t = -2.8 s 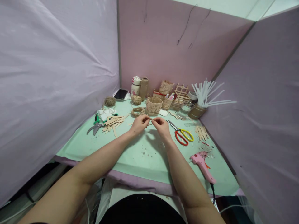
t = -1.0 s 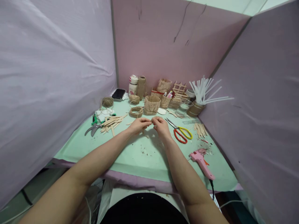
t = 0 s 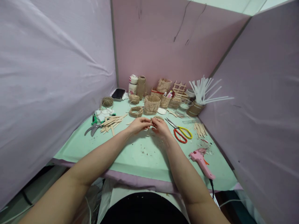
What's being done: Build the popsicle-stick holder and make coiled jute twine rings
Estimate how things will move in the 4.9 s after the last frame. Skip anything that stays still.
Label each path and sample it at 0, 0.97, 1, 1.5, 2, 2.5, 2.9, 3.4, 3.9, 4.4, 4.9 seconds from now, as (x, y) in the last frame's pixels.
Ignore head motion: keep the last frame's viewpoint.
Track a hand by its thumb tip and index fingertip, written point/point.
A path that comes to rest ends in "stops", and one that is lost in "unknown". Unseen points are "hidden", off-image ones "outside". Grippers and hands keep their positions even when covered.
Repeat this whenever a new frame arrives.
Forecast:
left hand: (154, 124)/(153, 123) (152, 121)/(151, 122) (151, 120)/(150, 122) (149, 122)/(150, 123) stops

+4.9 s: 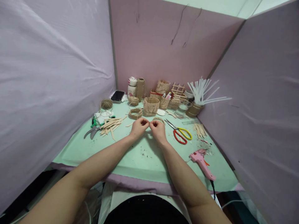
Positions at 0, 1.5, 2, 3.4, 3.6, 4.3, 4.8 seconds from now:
jute twine ring with loose end: (153, 121) (149, 124) stops
left hand: (148, 123)/(149, 123) (148, 123)/(145, 118) (148, 122)/(143, 117) stops

